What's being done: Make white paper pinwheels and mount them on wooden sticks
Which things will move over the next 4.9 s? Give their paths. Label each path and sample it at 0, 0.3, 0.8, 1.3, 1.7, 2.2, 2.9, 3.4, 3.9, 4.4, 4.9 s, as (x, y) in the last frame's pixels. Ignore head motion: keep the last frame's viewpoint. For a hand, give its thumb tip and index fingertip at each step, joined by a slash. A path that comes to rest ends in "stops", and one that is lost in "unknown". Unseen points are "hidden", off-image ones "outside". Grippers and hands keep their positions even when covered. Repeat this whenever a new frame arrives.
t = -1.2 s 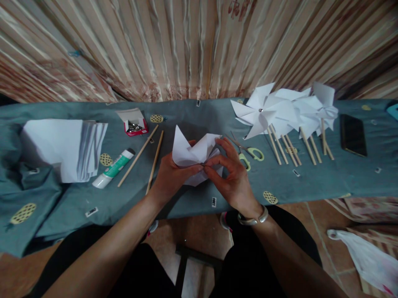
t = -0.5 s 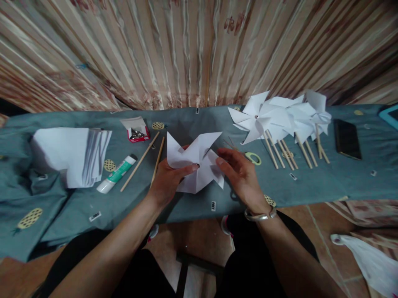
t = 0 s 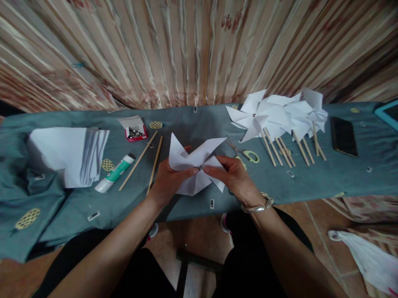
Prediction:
left hand: (200, 170)/(191, 151) (200, 170)/(192, 152) (200, 170)/(193, 154) (201, 171)/(193, 153) (201, 172)/(193, 153) (201, 173)/(193, 155) (201, 173)/(195, 157) (200, 172)/(193, 155) (200, 173)/(194, 157) (201, 175)/(194, 157) (161, 152)/(157, 140)

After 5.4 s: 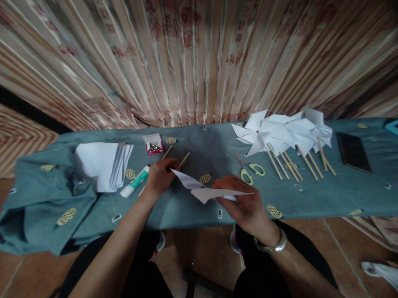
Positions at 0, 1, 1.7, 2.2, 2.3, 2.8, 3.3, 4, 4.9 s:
white paper pinwheel: (204, 190) (212, 197) (211, 200) stops
wooden stick: (176, 171) (197, 182) (198, 186) stops
left hand: (181, 169)/(180, 162) (200, 190)/(199, 189) (196, 190)/(199, 190) (198, 193)/(199, 192) (199, 193)/(200, 192) (196, 190)/(200, 192) stops
right hand: (217, 194)/(212, 193) (228, 204)/(219, 187) (231, 204)/(224, 188) stops

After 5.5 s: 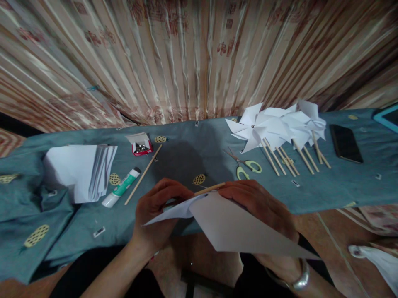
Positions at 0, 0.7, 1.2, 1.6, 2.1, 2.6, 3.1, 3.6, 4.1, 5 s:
white paper pinwheel: (208, 212) (207, 209) (208, 210) (207, 209) (206, 207) (204, 203) (199, 201) (194, 198) (189, 192) (193, 208)
wooden stick: (193, 195) (187, 194) (184, 197) (184, 197) (185, 195) (181, 197) (170, 199) (157, 207) (131, 210) (162, 213)
left hand: (190, 196)/(193, 199) (175, 197)/(188, 196) (173, 206)/(183, 201) (176, 206)/(188, 200) (174, 197)/(188, 196) (175, 200)/(188, 196) (175, 200)/(188, 196) (175, 199)/(184, 199) (170, 190)/(177, 195) (168, 211)/(182, 206)
right hand: (225, 213)/(219, 196) (233, 209)/(221, 198) (229, 203)/(226, 192) (230, 207)/(218, 184) (223, 205)/(213, 187) (226, 201)/(210, 183) (220, 201)/(204, 180) (213, 198)/(204, 195) (208, 189)/(201, 189) (212, 203)/(199, 194)

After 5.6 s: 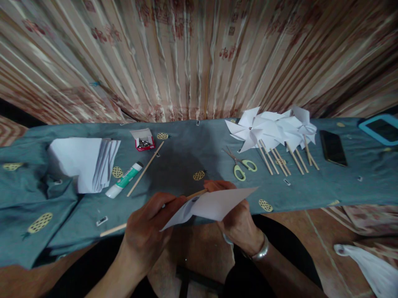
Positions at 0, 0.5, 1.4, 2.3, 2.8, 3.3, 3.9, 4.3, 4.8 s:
white paper pinwheel: (202, 205) (203, 205) (202, 204) (206, 207) (205, 206) (212, 197) (203, 167) (201, 156) (199, 149)
wooden stick: (163, 209) (165, 206) (164, 206) (166, 211) (167, 209) (173, 193) (172, 188) (170, 191) (176, 187)
left hand: (174, 209)/(186, 201) (175, 206)/(186, 200) (173, 206)/(186, 200) (177, 210)/(190, 203) (178, 210)/(189, 203) (161, 201)/(168, 192) (166, 195)/(170, 191) (171, 195)/(175, 192) (176, 195)/(179, 186)
right hand: (217, 203)/(204, 185) (217, 202)/(205, 184) (215, 201)/(202, 185) (217, 205)/(204, 190) (217, 204)/(203, 189) (219, 193)/(209, 177) (223, 171)/(224, 159) (226, 167)/(224, 164) (218, 169)/(219, 174)

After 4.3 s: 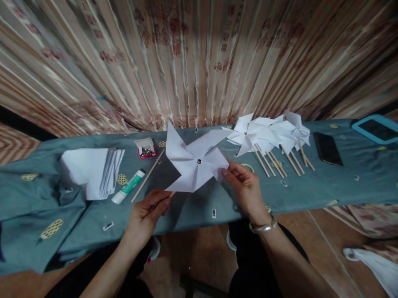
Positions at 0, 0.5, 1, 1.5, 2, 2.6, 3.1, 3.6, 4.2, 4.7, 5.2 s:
wooden stick: (172, 195) (177, 191) (182, 192) (186, 192) (183, 190) (184, 192) (186, 194) (187, 191) (186, 194) (188, 196) (187, 193)
left hand: (172, 199)/(177, 195) (177, 199)/(180, 190) (181, 201)/(183, 193) (185, 202)/(187, 196) (184, 199)/(184, 192) (185, 200)/(184, 192) (185, 201)/(187, 194) stops
right hand: (222, 171)/(221, 169) (215, 173)/(216, 178) (208, 178)/(212, 187) (200, 187)/(198, 190) (206, 186)/(206, 199) (221, 168)/(220, 172) (214, 173)/(216, 172) (205, 183)/(204, 188) (220, 190)/(216, 199) (233, 167)/(235, 167) (216, 181)/(219, 186)

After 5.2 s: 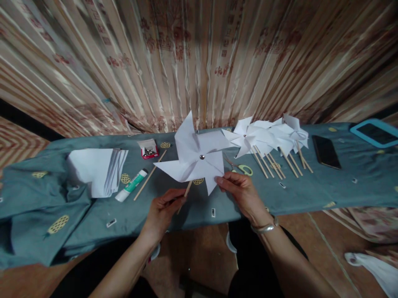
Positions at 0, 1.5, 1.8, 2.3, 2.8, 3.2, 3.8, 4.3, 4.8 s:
white paper pinwheel: (201, 156) (210, 162) (206, 160) (209, 162) (212, 162) (206, 154) (214, 147) (234, 129) (237, 129)
wooden stick: (187, 191) (192, 194) (191, 192) (191, 198) (194, 194) (196, 190) (209, 181) (244, 156) (248, 154)
left hand: (187, 198)/(189, 192) (191, 201)/(193, 194) (190, 200)/(191, 194) (193, 200)/(194, 195) (193, 200)/(196, 195) (196, 196)/(197, 189) (211, 193)/(210, 186) (200, 187)/(198, 178) (159, 179)/(158, 173)
right hand: (215, 180)/(218, 185) (235, 172)/(236, 171) (221, 179)/(224, 183) (204, 188)/(203, 191) (195, 208)/(192, 215) (203, 197)/(202, 205) (203, 185)/(199, 183) (242, 161)/(237, 165) (245, 154)/(243, 161)

